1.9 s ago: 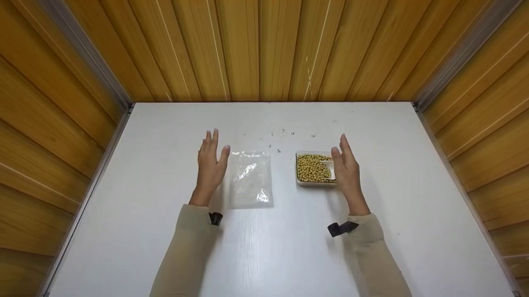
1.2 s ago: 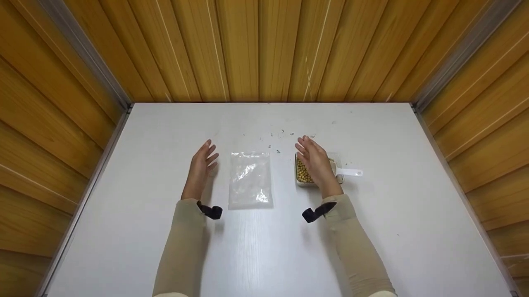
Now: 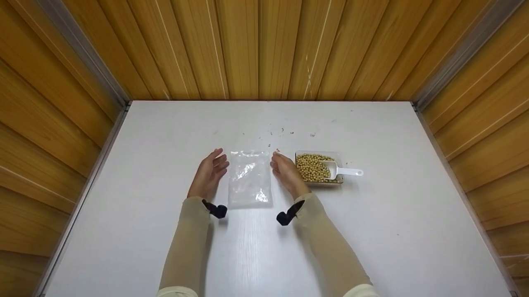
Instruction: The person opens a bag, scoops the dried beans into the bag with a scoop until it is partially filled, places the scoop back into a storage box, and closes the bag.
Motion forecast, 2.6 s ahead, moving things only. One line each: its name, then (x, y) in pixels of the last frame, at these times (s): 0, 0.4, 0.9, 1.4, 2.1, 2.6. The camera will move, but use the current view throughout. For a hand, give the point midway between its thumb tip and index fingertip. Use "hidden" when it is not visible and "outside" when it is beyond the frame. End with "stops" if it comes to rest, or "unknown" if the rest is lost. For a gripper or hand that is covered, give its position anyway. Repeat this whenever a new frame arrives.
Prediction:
left hand: (225, 153) (225, 153) (224, 152) (225, 152) (234, 154) (238, 153)

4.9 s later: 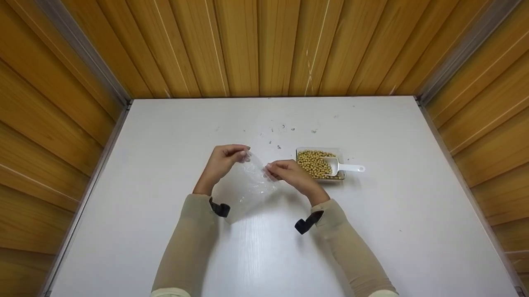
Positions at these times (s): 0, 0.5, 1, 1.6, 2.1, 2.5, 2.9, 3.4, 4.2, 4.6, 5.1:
left hand: (251, 154) (253, 155) (253, 153) (257, 162) (259, 167) (259, 166) (259, 166) (258, 167) (259, 170) stops

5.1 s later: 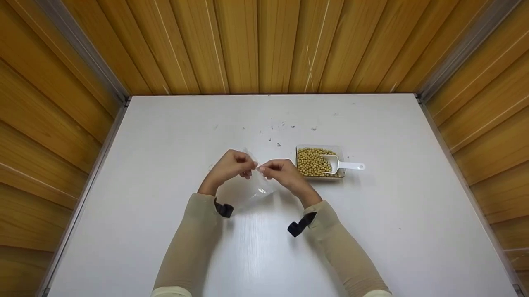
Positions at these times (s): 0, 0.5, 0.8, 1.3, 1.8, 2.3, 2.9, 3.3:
left hand: (260, 170) (260, 171) (258, 172) (258, 172) (258, 174) (256, 176) (254, 177) (251, 178)
right hand: (263, 172) (264, 172) (264, 171) (271, 169) (271, 167) (272, 167) (275, 164) (277, 162)

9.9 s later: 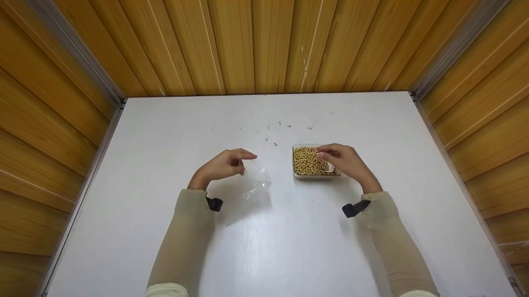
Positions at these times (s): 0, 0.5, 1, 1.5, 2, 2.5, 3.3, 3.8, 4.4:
right hand: (323, 155) (337, 158) (347, 164) (349, 167) (347, 162) (343, 162) (342, 164) (340, 163) (337, 164)

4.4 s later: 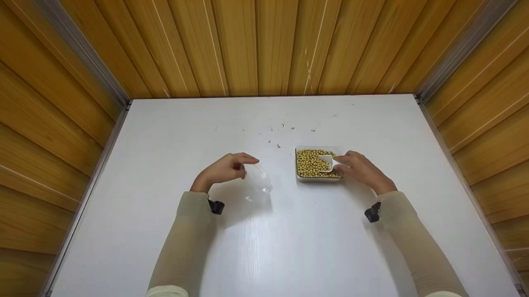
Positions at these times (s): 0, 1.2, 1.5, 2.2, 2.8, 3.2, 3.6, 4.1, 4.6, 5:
white plastic scoop: (326, 163) (326, 163) (327, 163) (326, 161) (326, 161) (327, 161) (325, 158) (320, 155) (312, 156) (304, 157)
right hand: (340, 167) (342, 164) (342, 164) (345, 165) (345, 166) (347, 165) (345, 162) (340, 158) (331, 158) (324, 158)

